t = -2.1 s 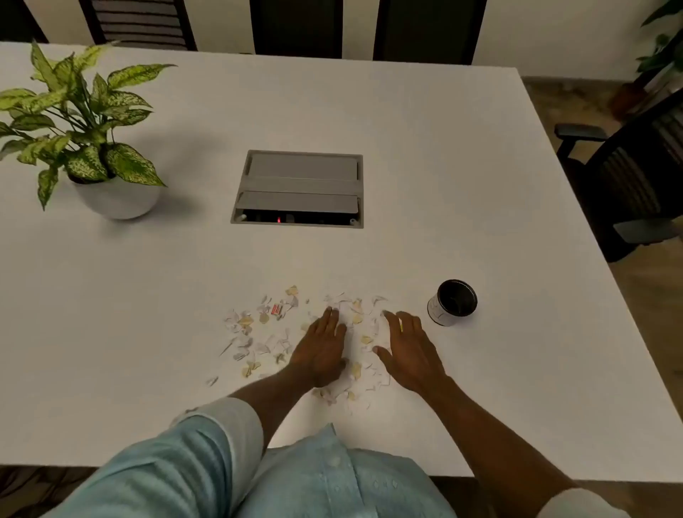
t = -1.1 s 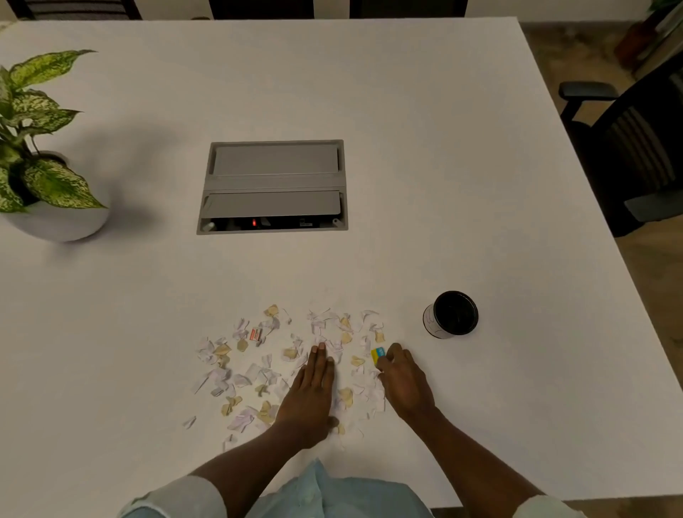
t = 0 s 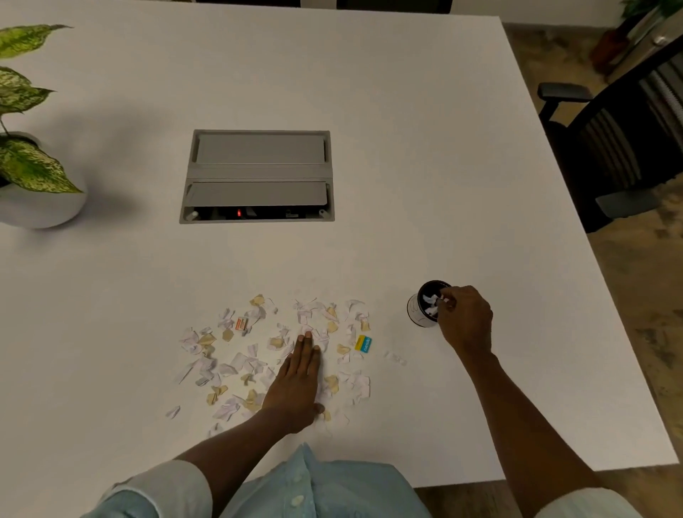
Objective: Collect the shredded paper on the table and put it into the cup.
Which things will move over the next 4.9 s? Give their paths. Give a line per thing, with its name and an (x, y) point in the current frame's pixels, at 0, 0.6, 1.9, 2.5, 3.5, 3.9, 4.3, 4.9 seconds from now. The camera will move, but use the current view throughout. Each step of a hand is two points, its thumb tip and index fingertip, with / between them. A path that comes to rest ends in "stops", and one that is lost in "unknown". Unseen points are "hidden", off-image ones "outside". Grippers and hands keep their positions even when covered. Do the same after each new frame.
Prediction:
paper scraps with blue-yellow piece: (363, 343) (363, 343) (421, 308) (427, 305) stops
bunch of white paper scraps: (357, 386) (357, 386) (357, 386) (357, 386) (352, 366) (418, 316) (437, 296) hidden
left hand: (326, 403)/(314, 343) (321, 405)/(314, 342) (315, 404)/(312, 342) (315, 404)/(313, 342) (313, 400)/(313, 340) (313, 401)/(313, 340) (314, 398)/(315, 341) (314, 345)/(304, 305)
right hand: (445, 304)/(444, 296) (357, 361)/(387, 338) (405, 310)/(415, 301) (425, 308)/(424, 301) (348, 362)/(347, 362) (409, 314)/(413, 315) (435, 295)/(435, 295) (347, 336)/(351, 315)

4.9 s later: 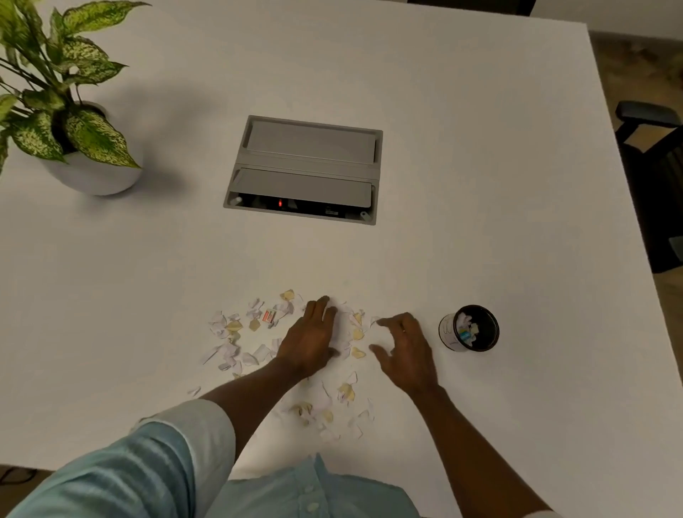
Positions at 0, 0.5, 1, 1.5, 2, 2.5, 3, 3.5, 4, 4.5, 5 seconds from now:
bunch of white paper scraps: (335, 316) (340, 325) (349, 334) (443, 318) (484, 316) (483, 325) hidden hidden hidden hidden hidden
bunch of white and yellow paper scraps: (357, 331) (355, 327) (378, 341) (472, 336) (498, 329) (490, 329) hidden hidden hidden hidden hidden
bunch of white and yellow paper scraps: (347, 392) (347, 392) (347, 392) (347, 392) (347, 392) (347, 392) (347, 392) (347, 392) (350, 389) (458, 342) (476, 325)
left hand: (337, 351)/(333, 308) (334, 332)/(339, 318) (338, 333)/(344, 334) (445, 321)/(442, 320) (473, 321)/(475, 316) (478, 320)/(487, 315) (377, 317)/(376, 312) (328, 400)/(332, 338) (315, 390)/(333, 338) (316, 390)/(334, 338) (323, 386)/(334, 340)
right hand: (374, 348)/(381, 327) (351, 341)/(353, 314) (375, 338)/(372, 333) (462, 334)/(467, 329) (487, 326)/(494, 324) (497, 329)/(495, 324) (413, 358)/(418, 344) (348, 442)/(362, 379) (357, 386)/(350, 380) (444, 345)/(450, 342) (481, 329)/(480, 322)

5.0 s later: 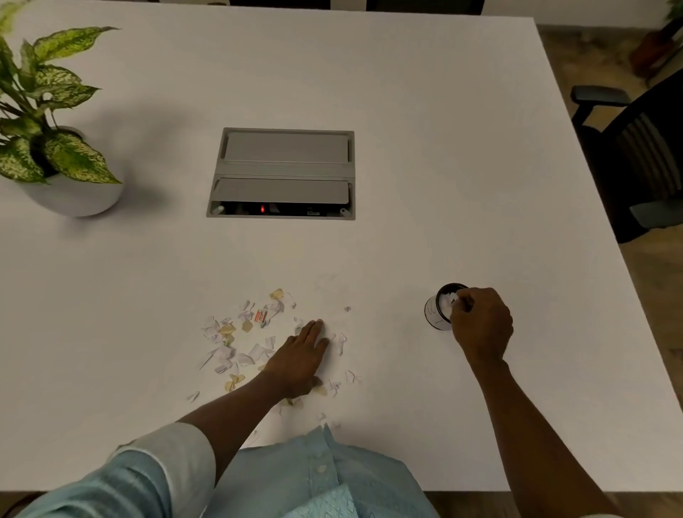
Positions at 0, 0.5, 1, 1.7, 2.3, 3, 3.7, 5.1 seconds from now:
bunch of white and yellow paper scraps: hidden hidden (309, 355) (356, 330) (462, 297) hidden hidden hidden
bunch of white paper scraps: hidden (338, 346) (328, 356) (391, 339) (473, 306) hidden hidden hidden
bunch of white and yellow paper scraps: hidden hidden hidden hidden hidden hidden (309, 384) (319, 363)
bunch of white paper scraps: hidden hidden hidden hidden hidden hidden (333, 337) (364, 361)
left hand: (319, 377)/(325, 333) (309, 381)/(298, 323) (300, 357)/(308, 336) (351, 331)/(350, 335) (444, 298)/(445, 303) (387, 304)/(386, 300) (316, 401)/(290, 358) (309, 371)/(323, 362)
right hand: (461, 304)/(460, 297) (338, 386)/(356, 346) (324, 368)/(329, 341) (385, 342)/(386, 337) (474, 308)/(474, 301) (437, 299)/(436, 291) (352, 337)/(343, 314) (359, 367)/(357, 358)

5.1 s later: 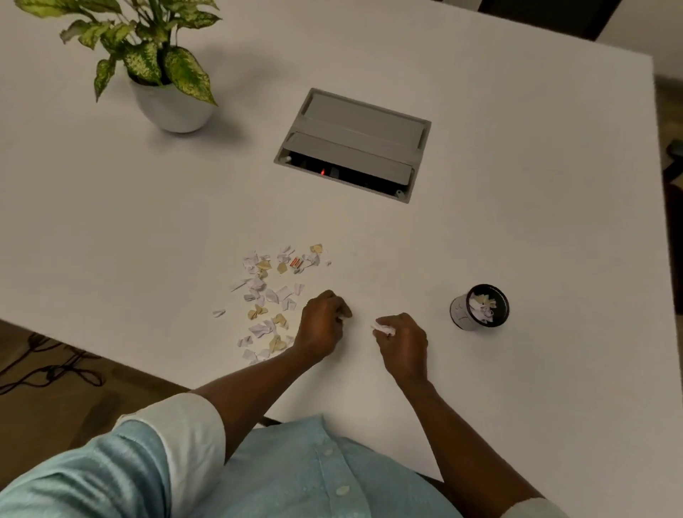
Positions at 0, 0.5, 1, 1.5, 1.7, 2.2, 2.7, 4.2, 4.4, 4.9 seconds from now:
bunch of white and yellow paper scraps: (341, 316) (471, 283) (498, 295) hidden hidden hidden hidden hidden hidden hidden
bunch of white paper scraps: (383, 328) (496, 309) (511, 308) hidden hidden hidden hidden hidden hidden hidden
bunch of white and yellow paper scraps: (272, 345) (272, 345) (272, 345) (272, 345) (272, 345) (272, 345) (283, 345) (479, 296) (499, 298) hidden
bunch of white and yellow paper scraps: hidden hidden hidden hidden hidden (330, 357) (307, 359) (494, 308) (501, 311) (490, 305)
left hand: (331, 320)/(345, 316) (466, 294)/(474, 285) (488, 305)/(499, 297) (437, 299)/(444, 297) (355, 321)/(359, 314) (289, 366)/(269, 322) (274, 354)/(280, 346) (466, 301)/(472, 296) (486, 299)/(490, 294) (460, 302)/(461, 289)
right hand: (377, 332)/(378, 323) (483, 309)/(494, 305) (504, 309)/(514, 296) (476, 301)/(474, 293) (420, 326)/(415, 318) (326, 388)/(346, 351) (306, 367)/(308, 351) (497, 320)/(498, 312) (510, 319)/(508, 310) (494, 318)/(498, 302)

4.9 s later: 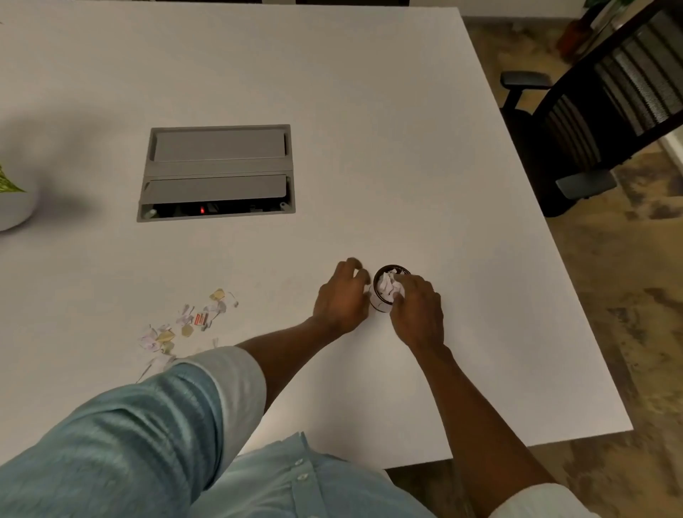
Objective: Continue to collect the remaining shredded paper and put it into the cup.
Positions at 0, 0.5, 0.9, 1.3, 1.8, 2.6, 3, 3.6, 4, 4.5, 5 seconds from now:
small bunch of paper scraps: hidden hidden hidden hidden hidden (183, 421) (180, 419) (209, 402) (300, 329) (387, 280) (391, 276)
small bunch of paper scraps: hidden hidden (211, 387) (211, 387) (211, 387) (211, 397) (214, 402) (283, 376) (359, 321) (409, 285) (407, 278)
left hand: (366, 295)/(363, 282) (322, 381)/(317, 308) (312, 369)/(314, 309) (285, 370)/(284, 344) (194, 433)/(168, 412) (183, 432)/(186, 419) (174, 436)/(184, 430) (206, 410)/(211, 402) (306, 336)/(302, 333) (371, 284)/(380, 282) (389, 277)/(391, 269)
right hand: (399, 298)/(399, 281) (368, 302)/(385, 281) (368, 300)/(383, 283) (351, 317)/(357, 293) (243, 430)/(245, 388) (216, 410)/(193, 391) (214, 403)/(210, 402) (277, 384)/(272, 381) (348, 328)/(348, 323) (406, 289)/(406, 284) (415, 282)/(408, 271)

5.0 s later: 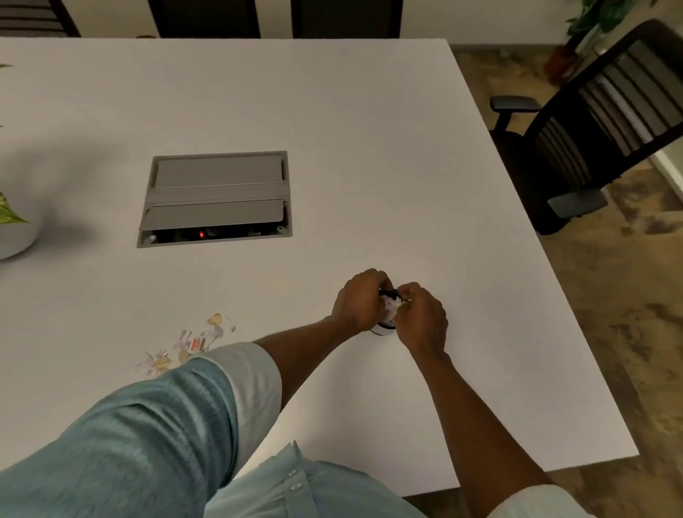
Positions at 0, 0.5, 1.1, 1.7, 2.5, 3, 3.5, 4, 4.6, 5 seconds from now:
bunch of white and yellow paper scraps: (171, 413) (171, 413) (171, 413) (174, 407) (180, 414) (252, 382) (356, 321) (393, 306) hidden hidden
small bunch of paper scraps: hidden (206, 380) (206, 380) (206, 380) (217, 390) (289, 358) (388, 319) (401, 308) hidden hidden
left hand: (383, 301)/(385, 292) (256, 351)/(252, 358) (162, 427)/(123, 434) (178, 419)/(144, 410) (168, 423)/(170, 422) (244, 386)/(243, 387) (351, 323)/(349, 326) (390, 310)/(386, 302) (248, 369)/(243, 355) (148, 465)/(113, 448)
right hand: (409, 305)/(402, 294) (322, 333)/(311, 331) (251, 427)/(249, 383) (213, 407)/(200, 371) (217, 389)/(216, 393) (284, 365)/(286, 364) (381, 323)/(381, 322) (409, 307)/(402, 304) (327, 358)/(315, 354) (263, 405)/(255, 404)

